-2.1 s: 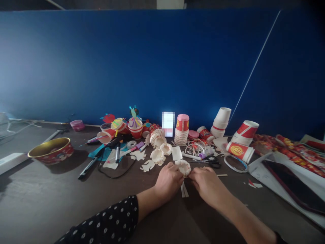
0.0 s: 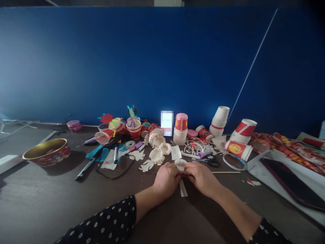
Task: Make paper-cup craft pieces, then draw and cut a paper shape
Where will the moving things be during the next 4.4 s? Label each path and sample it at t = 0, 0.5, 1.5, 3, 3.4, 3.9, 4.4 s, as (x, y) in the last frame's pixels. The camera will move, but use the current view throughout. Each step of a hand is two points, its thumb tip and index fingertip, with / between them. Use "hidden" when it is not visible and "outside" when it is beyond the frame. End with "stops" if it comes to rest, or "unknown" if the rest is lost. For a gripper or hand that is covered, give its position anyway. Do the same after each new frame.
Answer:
thin wooden stick: (219, 172) (219, 172) (219, 172) (193, 182) (190, 185) (190, 188) (191, 190)
left hand: (179, 175)/(181, 179) (180, 174)/(181, 179) (180, 179)/(181, 176) (184, 193)/(182, 194) (185, 193)/(182, 193) (184, 193)/(184, 188) (184, 193)/(183, 192)
right hand: (187, 173)/(183, 180) (186, 173)/(181, 175) (202, 168)/(197, 164) (197, 180)/(199, 184) (194, 185)/(195, 188) (194, 189)/(194, 191) (192, 190)/(193, 192)

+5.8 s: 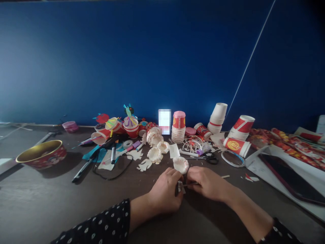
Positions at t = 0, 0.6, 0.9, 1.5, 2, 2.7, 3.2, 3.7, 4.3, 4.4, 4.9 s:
thin wooden stick: (223, 177) (219, 177) (221, 177) (227, 185) (229, 187) (188, 185) (223, 183) (227, 186) (220, 178) (221, 179) (218, 180)
left hand: (178, 192)/(183, 185) (175, 187)/(180, 185) (175, 190)/(181, 186) (176, 192)/(181, 184) (180, 191)/(181, 187) (180, 187)/(180, 188) (179, 187)/(179, 188) stops
right hand: (190, 187)/(189, 188) (182, 194)/(183, 188) (185, 187)/(184, 188) (187, 186)/(186, 188) (187, 183)/(184, 186) (192, 187)/(189, 187) (186, 184)/(184, 188) (187, 183)/(185, 186) (188, 186)/(187, 189) (187, 187)/(187, 189) (185, 188)/(185, 190)

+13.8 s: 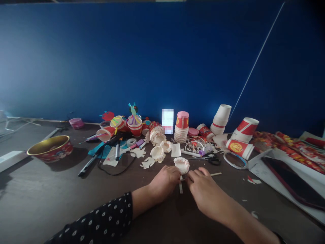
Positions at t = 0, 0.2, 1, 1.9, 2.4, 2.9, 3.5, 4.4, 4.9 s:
thin wooden stick: (214, 174) (213, 175) (211, 174) (188, 175) (187, 175) (187, 174) (198, 173) (186, 174) (186, 174)
left hand: (181, 180)/(179, 182) (179, 180)/(180, 182) (179, 177)/(179, 182) (177, 180)/(180, 183) (178, 175)/(179, 180) stops
right hand: (192, 186)/(187, 187) (191, 186)/(186, 186) (191, 185)/(184, 181) (198, 183)/(194, 183) (199, 183)/(192, 180) (196, 184)/(190, 183) (197, 183)/(188, 178) (195, 178)/(190, 181) (191, 171)/(189, 176)

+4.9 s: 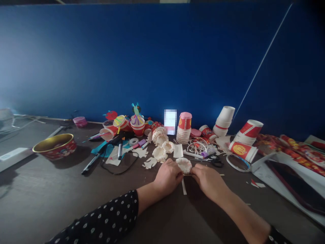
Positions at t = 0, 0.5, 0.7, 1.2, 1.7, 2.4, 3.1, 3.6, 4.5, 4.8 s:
thin wooden stick: (190, 175) (193, 175) (202, 173) (220, 170) stops
left hand: (181, 175)/(180, 178) (181, 175)/(180, 177) (181, 175)/(180, 178) (180, 175)/(180, 177) (179, 175)/(180, 177) (178, 175)/(180, 176) (181, 174)/(181, 176) (181, 173)/(181, 177) (183, 182)/(183, 183) (185, 183)/(184, 186)
right hand: (194, 172)/(191, 177) (198, 171)/(197, 177) (210, 170)/(209, 177) (189, 174)/(182, 174) (188, 174)/(186, 179) (187, 172)/(183, 174) (194, 168)/(189, 168) (188, 193)/(189, 195) (187, 178)/(186, 183) (202, 169)/(199, 168)

